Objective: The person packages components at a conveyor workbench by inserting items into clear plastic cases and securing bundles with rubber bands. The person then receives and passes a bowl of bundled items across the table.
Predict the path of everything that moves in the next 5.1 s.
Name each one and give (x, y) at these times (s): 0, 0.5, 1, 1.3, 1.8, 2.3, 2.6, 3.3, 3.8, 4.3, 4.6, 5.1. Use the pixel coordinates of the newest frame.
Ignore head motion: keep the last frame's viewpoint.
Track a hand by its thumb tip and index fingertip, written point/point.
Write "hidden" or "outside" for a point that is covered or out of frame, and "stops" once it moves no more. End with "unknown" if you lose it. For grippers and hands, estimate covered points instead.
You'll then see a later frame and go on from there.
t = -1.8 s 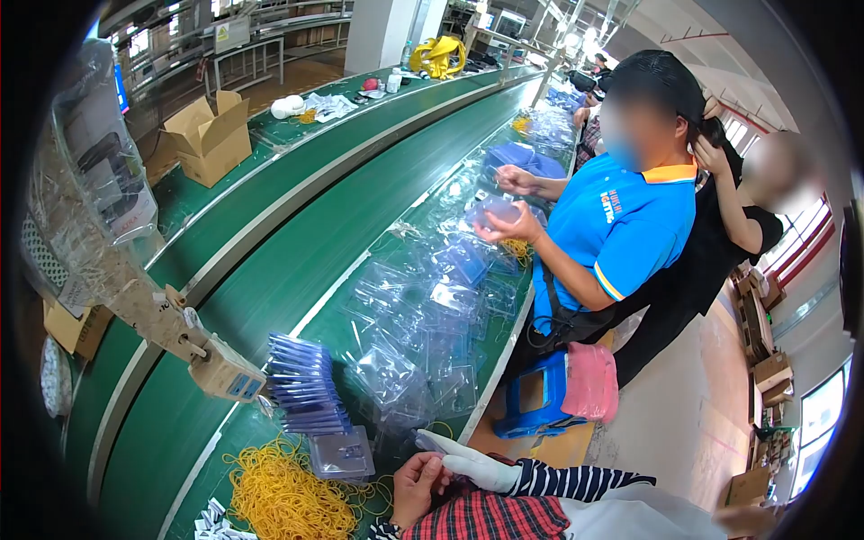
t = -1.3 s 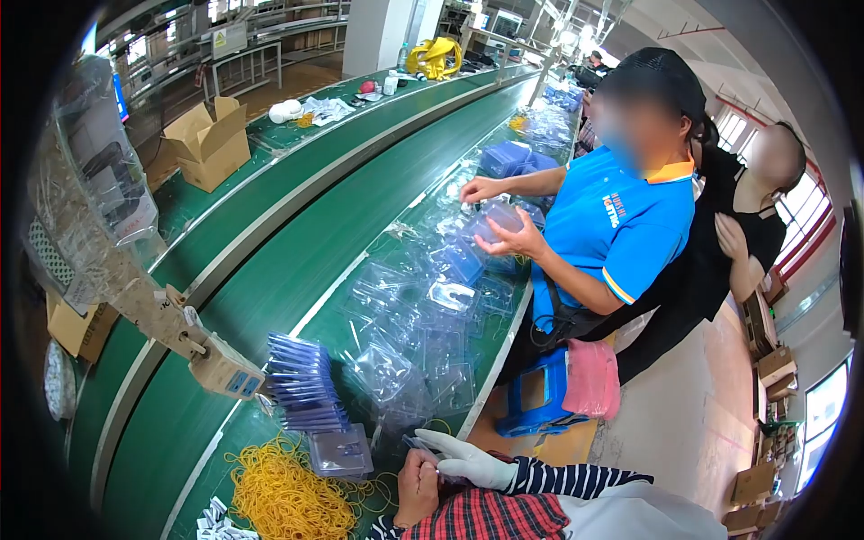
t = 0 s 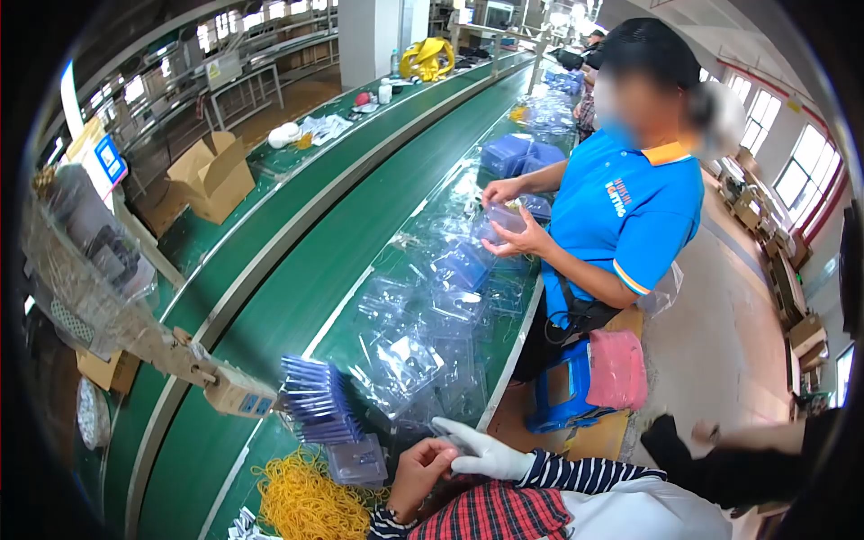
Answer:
clear plastic case: (439, 439) (437, 445) (432, 447) (432, 448) (434, 447) (425, 446) (428, 444) (430, 443) (425, 450) (424, 452) (428, 449) (431, 445)
left hand: (448, 450)/(452, 452) (442, 458)/(450, 456) (438, 462)/(445, 459) (435, 461)/(444, 459) (436, 461)/(443, 458) (439, 460)/(449, 460) (447, 461)/(450, 455) (443, 463)/(440, 448) (432, 458)/(417, 436) (431, 459)/(418, 436) (432, 460)/(421, 436) (435, 455)/(429, 438)
right hand: (453, 462)/(440, 421) (448, 460)/(432, 436) (444, 464)/(426, 439) (443, 463)/(425, 438) (445, 463)/(428, 439) (446, 463)/(431, 438) (448, 458)/(432, 435) (451, 464)/(432, 436) (444, 471)/(427, 439) (444, 465)/(427, 441) (446, 469)/(428, 439) (447, 460)/(436, 427)

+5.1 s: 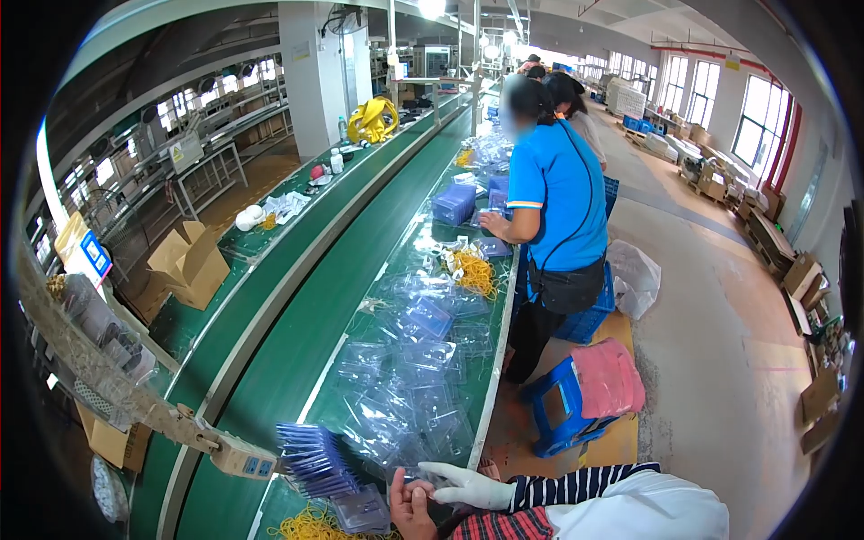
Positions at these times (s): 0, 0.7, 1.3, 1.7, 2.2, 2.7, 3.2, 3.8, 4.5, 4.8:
clear plastic case: (420, 483) (449, 472) (447, 460) (442, 483) (451, 486) (408, 456) (419, 411) (419, 411) hidden hidden
left hand: (418, 489)/(412, 476) (439, 489)/(443, 477) (422, 482)/(432, 473) (406, 482)/(418, 480) (429, 486)/(431, 484) (410, 484)/(413, 483) (419, 484)/(422, 484) (421, 486)/(427, 491) (445, 515)/(453, 522) outside
right hand: (434, 494)/(421, 467) (443, 451)/(435, 438) (449, 444)/(446, 425) (445, 450)/(439, 443) (442, 446)/(438, 449) (427, 438)/(427, 450) (457, 394)/(448, 396) (464, 423)/(460, 434) (472, 462)/(477, 485) (448, 526)/(460, 522)

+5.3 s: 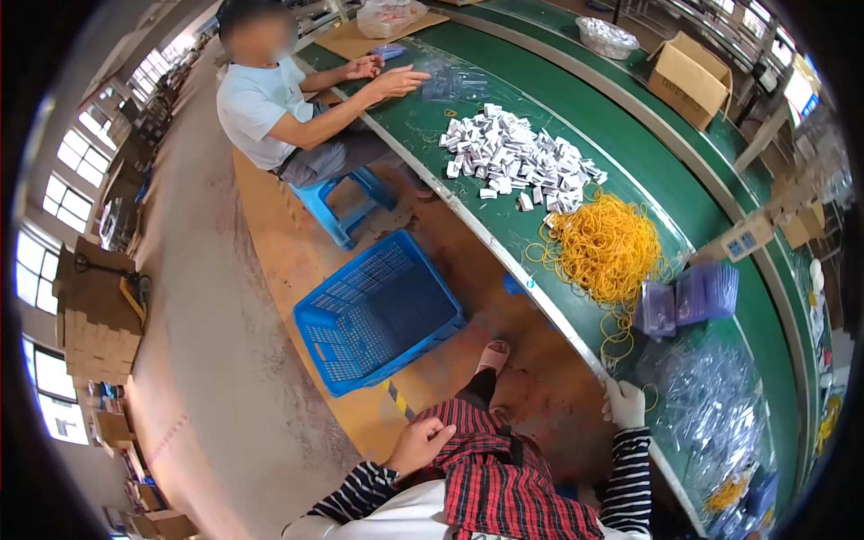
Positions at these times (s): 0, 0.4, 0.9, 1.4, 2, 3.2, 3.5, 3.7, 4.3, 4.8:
left hand: (456, 429)/(445, 437) (441, 446)/(431, 444) (391, 409)/(384, 408) (395, 387)/(391, 383) (406, 378)/(403, 373) (430, 358)/(423, 356) (473, 348)/(465, 348) (501, 341)/(492, 341) (526, 328)/(518, 325) (522, 228)/(540, 200)
right hand: (611, 381)/(608, 399) (614, 380)/(608, 400) (563, 412)/(562, 415) (499, 454)/(496, 461) (491, 454)/(493, 458) (627, 357)/(647, 343) (626, 361)/(641, 348) (628, 360)/(642, 348) stops

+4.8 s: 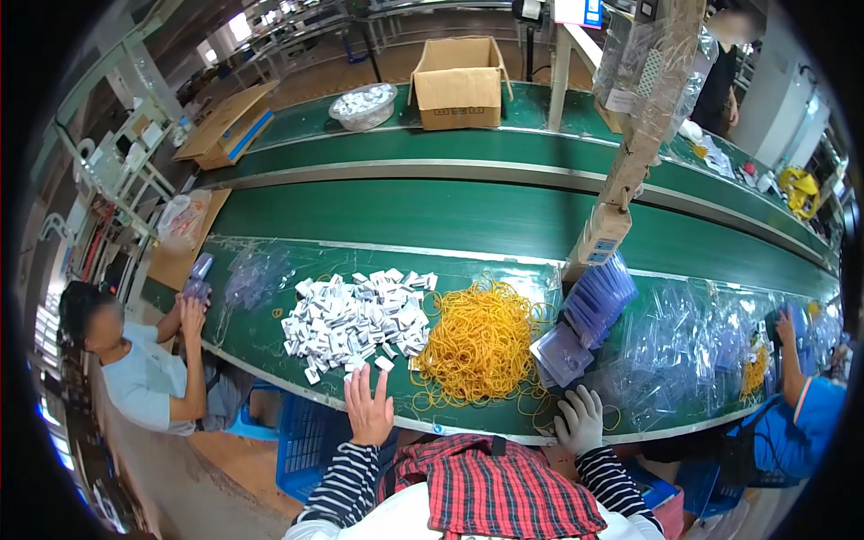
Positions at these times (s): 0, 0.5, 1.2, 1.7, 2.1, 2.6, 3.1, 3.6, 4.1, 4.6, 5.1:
pile of yellow rubber bands: (479, 342) (476, 337) (495, 331) (506, 337) (499, 329) stops
small white packet: hidden hidden (424, 321) (424, 321) (424, 321) (424, 321) (429, 328) (448, 328) hidden hidden hidden
left hand: (392, 402)/(387, 374) (405, 342)/(411, 317) (415, 330)/(416, 323) (414, 305)/(419, 285) (410, 338)/(415, 328) (423, 348)/(427, 339) (444, 361)/(438, 357) (437, 359)/(439, 352) (443, 356)/(453, 344) (372, 316)/(370, 294) (410, 363)/(414, 346)
right hand: (560, 418)/(564, 404) (463, 388)/(472, 362) (461, 358)/(464, 336) (452, 317)/(449, 300) (449, 340)/(452, 321) (485, 348)/(480, 330) (489, 348)/(482, 330) (460, 357)/(459, 321) (453, 363)/(454, 347) (467, 362)/(469, 355) (456, 368)/(456, 351)

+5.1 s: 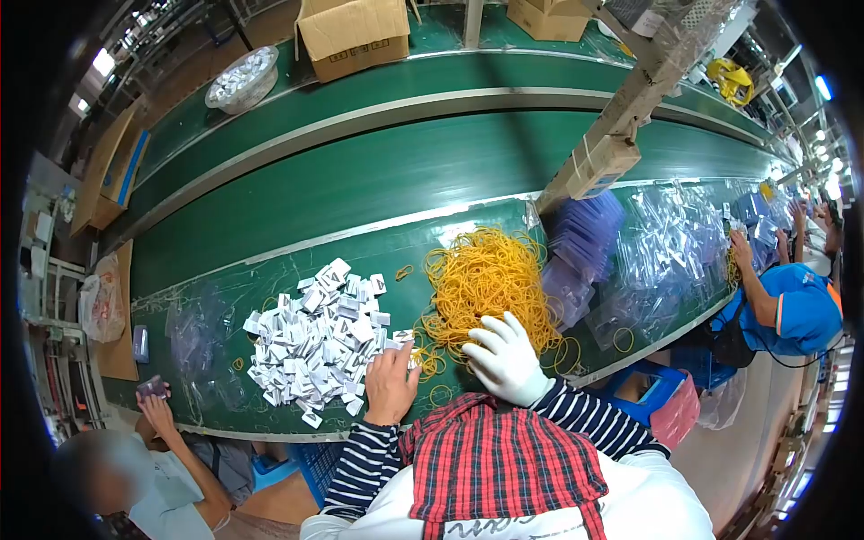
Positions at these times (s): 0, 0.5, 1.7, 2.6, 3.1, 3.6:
small white packet: (412, 360) (405, 358) (447, 360) (445, 361) (430, 370) (435, 369)
small tangle of yellow rubber bands: (428, 362) (422, 358) (465, 362) (452, 377) (440, 384) hidden
left hand: (415, 369)/(412, 350) (414, 373)/(413, 366) (442, 374)/(438, 364) (441, 373)/(440, 357) (431, 372)/(428, 357) (438, 373)/(434, 355)
right hand: (477, 364)/(471, 347) (470, 381)/(465, 352) (475, 360)/(461, 354) (471, 350)/(453, 350) (454, 372)/(447, 382) (455, 376)/(449, 388)

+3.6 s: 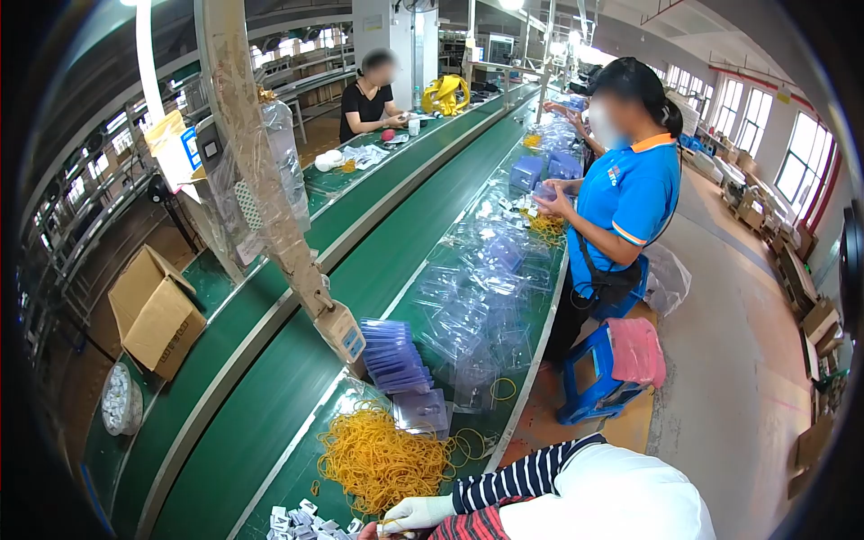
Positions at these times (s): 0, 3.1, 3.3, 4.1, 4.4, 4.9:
pile of yellow rubber bands: (382, 459) hidden (377, 453) (384, 445) (378, 436) (370, 442)
pile of small white packets: (308, 526) (308, 526) (300, 538) outside outside outside

